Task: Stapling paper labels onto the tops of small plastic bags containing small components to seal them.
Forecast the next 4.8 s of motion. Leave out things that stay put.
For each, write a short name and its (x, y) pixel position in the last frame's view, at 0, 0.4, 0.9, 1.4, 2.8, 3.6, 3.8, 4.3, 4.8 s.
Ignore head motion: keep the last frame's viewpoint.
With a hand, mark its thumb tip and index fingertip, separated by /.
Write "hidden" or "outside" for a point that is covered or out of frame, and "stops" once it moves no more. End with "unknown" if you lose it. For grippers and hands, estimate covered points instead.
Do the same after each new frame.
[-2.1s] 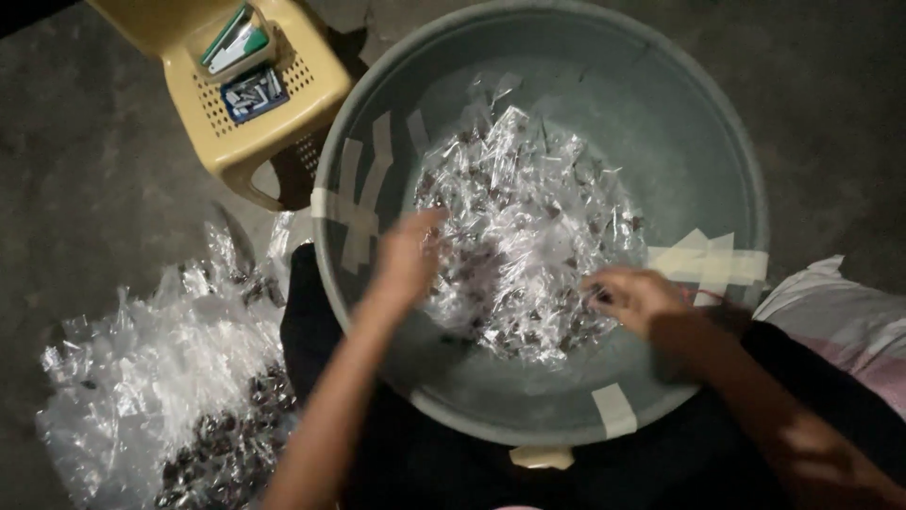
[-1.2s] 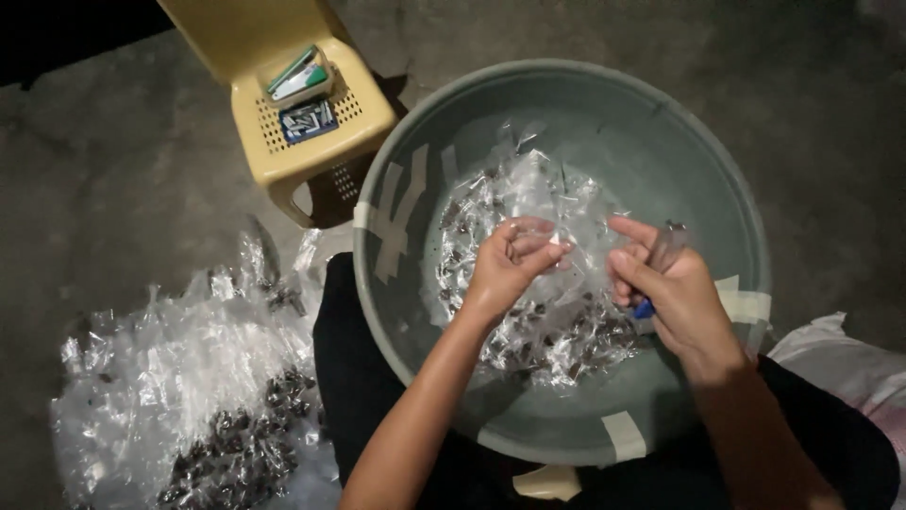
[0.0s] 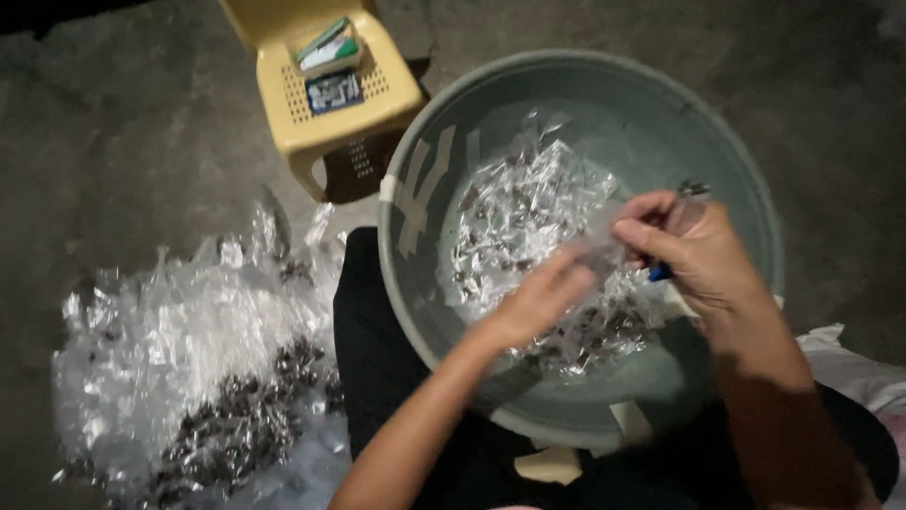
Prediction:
small metal stapler with blue tip: (679, 227) (790, 252) (742, 256) (677, 241) (605, 238) (657, 247) (648, 252) (673, 235) (639, 236)
bunch of clear bags with dark components: (592, 276) (682, 280) (663, 280) (596, 271) (528, 343) (300, 270) hidden hidden hidden
bunch of clear bags with dark components: hidden hidden hidden hidden hidden hidden (598, 283) (613, 267) (570, 265)
left hand: (595, 285)/(604, 266) (525, 314)/(515, 300) (518, 247)/(514, 243) (574, 267)/(602, 213) (548, 332)/(541, 345) (282, 252)/(310, 240) (560, 253)/(574, 242) (534, 230)/(522, 228) (576, 225)/(561, 212)
right hand: (626, 230)/(627, 214) (737, 236)/(734, 247) (694, 254)/(692, 251) (633, 242)/(622, 206) (602, 182)/(594, 241) (636, 240)/(644, 245) (626, 245)/(630, 242) (640, 219)/(645, 222) (600, 232)/(598, 213)

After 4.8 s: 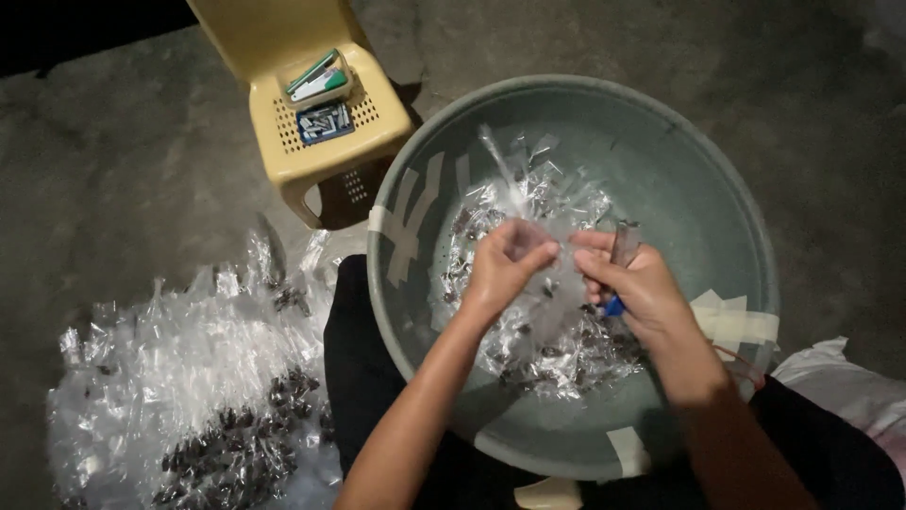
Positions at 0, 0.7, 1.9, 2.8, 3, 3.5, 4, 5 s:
small metal stapler with blue tip: (621, 261) (672, 222) (631, 253) (806, 218) (799, 212) (669, 231) (671, 179) (605, 230)
bunch of clear bags with dark components: (555, 290) (569, 277) (553, 302) (671, 207) (677, 216) (582, 269) (568, 256) (538, 310)
left hand: (558, 250)/(544, 237) (551, 278)/(572, 235) (546, 281)/(563, 293) (442, 258)/(447, 262) (467, 229)/(470, 219) (563, 241)/(581, 227) (573, 265)/(571, 189) (554, 273)/(561, 287)
right hand: (582, 258)/(581, 238) (624, 218)/(613, 176) (584, 260)/(577, 247) (748, 211)/(756, 210) (735, 211)/(738, 202) (619, 241)/(607, 198) (603, 199)/(605, 185) (617, 179)/(563, 211)

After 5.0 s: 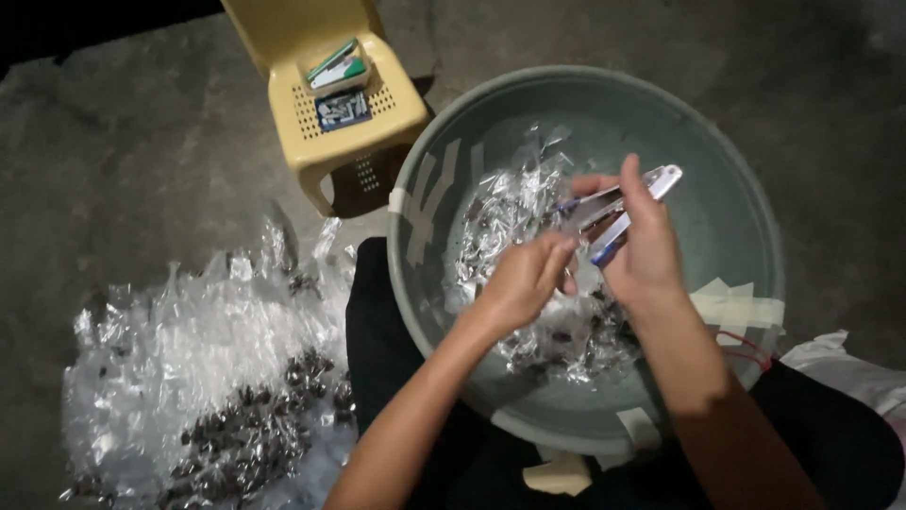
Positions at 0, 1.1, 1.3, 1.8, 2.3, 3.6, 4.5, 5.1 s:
small metal stapler with blue tip: (623, 207) (623, 231) (594, 243) (622, 267) (650, 230) (834, 245) (890, 349) (863, 290)
bunch of clear bags with dark components: (556, 283) (254, 358) hidden hidden hidden hidden hidden hidden
bunch of clear bags with dark components: hidden hidden hidden (581, 292) (592, 261) (716, 239) (728, 317) (721, 281)
left hand: (571, 250)/(577, 265) (230, 310)/(202, 284) (460, 194)/(453, 164) (561, 220)/(557, 215) (541, 230)/(533, 234) (532, 243)/(512, 248) (574, 199)/(570, 201) (587, 225)/(584, 227)
right hand: (637, 155)/(581, 189) (610, 238)/(614, 233) (580, 253)/(591, 253) (599, 257)/(600, 261) (615, 225)/(617, 219) (773, 239)/(780, 234) (801, 342)/(802, 312) (779, 286)/(781, 274)

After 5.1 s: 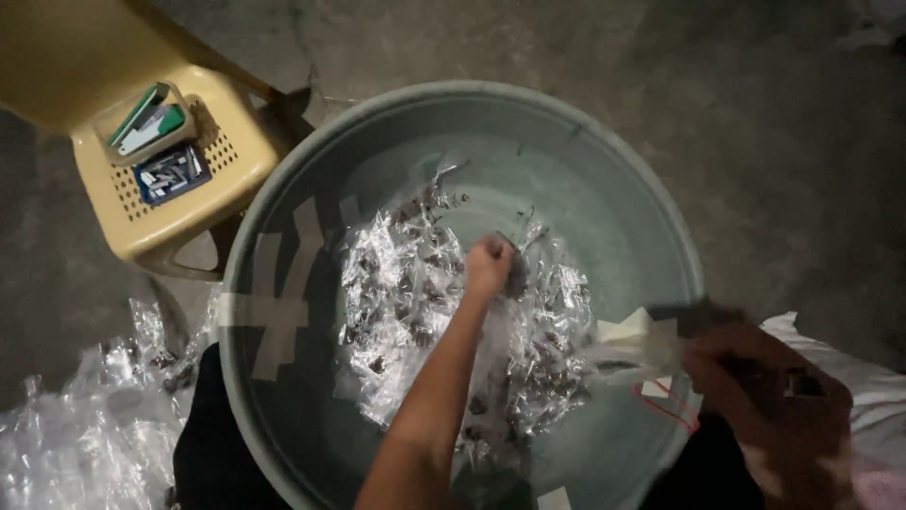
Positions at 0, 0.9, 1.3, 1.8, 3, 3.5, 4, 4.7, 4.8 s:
small metal stapler with blue tip: (796, 385) (661, 332) (636, 367) (636, 347) (557, 375) (544, 374) (542, 367) (481, 344) (489, 320)
bunch of clear bags with dark components: (630, 366) (561, 373) (521, 429) (543, 406) (463, 410) (451, 446) (464, 447) (441, 431) (456, 438)
left hand: (507, 250)/(504, 251) (574, 347)/(584, 316) (504, 377)/(538, 364) (530, 433)/(532, 433) (455, 327)/(444, 300) (461, 385)/(438, 340) (480, 432)/(483, 450) (448, 404)/(455, 425) (463, 415)/(473, 445)
right hand: (697, 373)/(698, 357) (610, 326)/(602, 285) (581, 368)/(577, 355) (591, 350)/(584, 328) (508, 387)/(503, 332) (487, 389)/(494, 360) (471, 382)/(483, 359) (483, 284)/(458, 338) (464, 275)/(473, 328)

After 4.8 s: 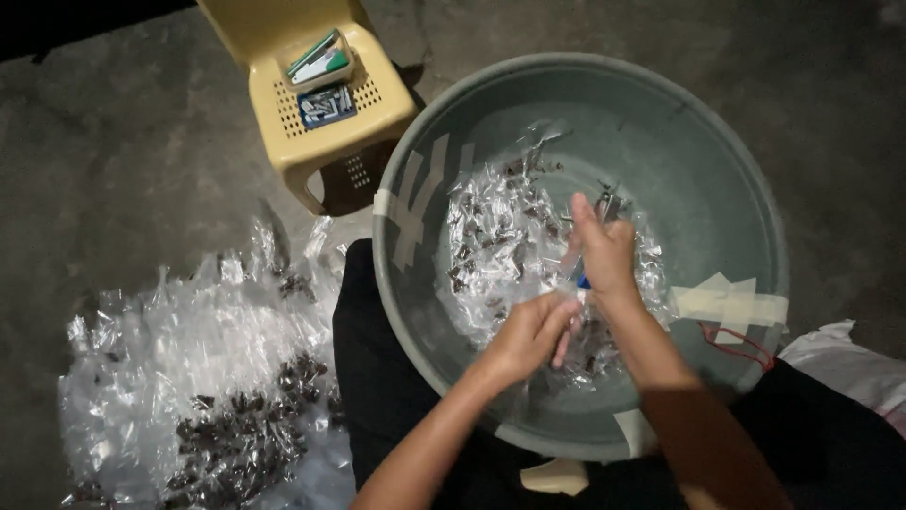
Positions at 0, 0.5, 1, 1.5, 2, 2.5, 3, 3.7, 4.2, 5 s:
small metal stapler with blue tip: (595, 238) (668, 251) (589, 297) (656, 279) (631, 279) (558, 311) (647, 281) (651, 242) (689, 233) (662, 237)
bunch of clear bags with dark components: (562, 323) (127, 344) (226, 374) hidden hidden hidden hidden hidden hidden hidden
bunch of clear bags with dark components: hidden hidden hidden hidden hidden hidden (595, 305) (577, 279) (591, 270) (585, 281)
left hand: (571, 304)/(574, 332) (154, 358)/(153, 357) (254, 343)/(220, 322) (488, 325)/(481, 324) (494, 276)/(465, 285) (515, 289)/(503, 281) (506, 270)/(499, 260) (589, 258)/(581, 241) (571, 241)/(565, 238) (574, 262)/(586, 243)
right hand: (582, 197)/(577, 246) (643, 249)/(649, 247) (574, 306)/(578, 301) (631, 292)/(628, 288) (606, 291)/(606, 282) (547, 319)/(554, 317) (631, 293)/(633, 281) (607, 229)/(608, 215) (649, 206)/(648, 195) (611, 244)/(609, 227)

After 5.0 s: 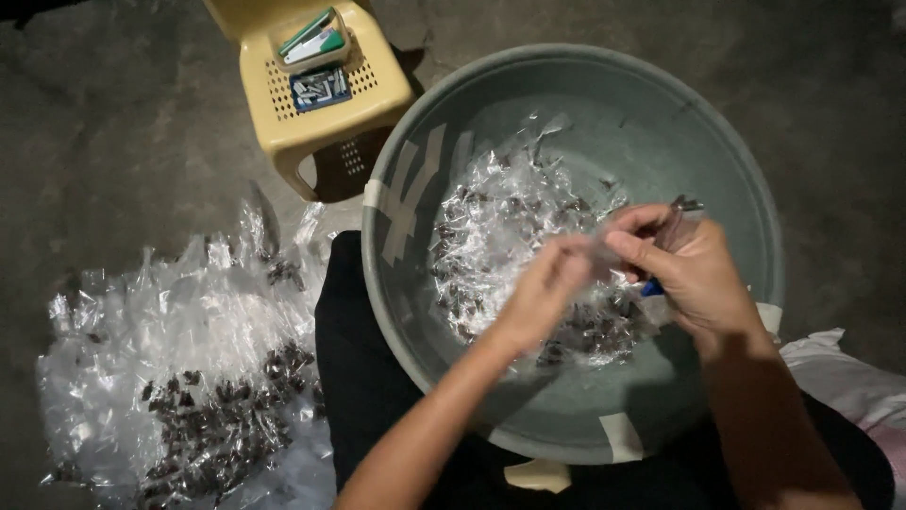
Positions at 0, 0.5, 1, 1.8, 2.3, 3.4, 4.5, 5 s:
small metal stapler with blue tip: (671, 241) (794, 259) (760, 256) (684, 251) (681, 244) (653, 224) (670, 216) (629, 301)
bunch of clear bags with dark components: (587, 283) (685, 283) (659, 276) (596, 275) (586, 275) (570, 284) (368, 328) (179, 389)
left hand: (578, 264)/(589, 242) (495, 253)/(495, 261) (511, 239)/(503, 240) (597, 278)/(581, 249) (575, 254)/(582, 254) (606, 285)/(609, 278) (383, 336)/(387, 367) (184, 394)/(156, 405)
right hand: (617, 246)/(616, 228) (744, 251)/(750, 246) (705, 260)/(710, 258) (645, 232)/(636, 211) (630, 243)/(620, 203) (581, 237)/(593, 223) (681, 171)/(669, 200) (607, 291)/(618, 308)

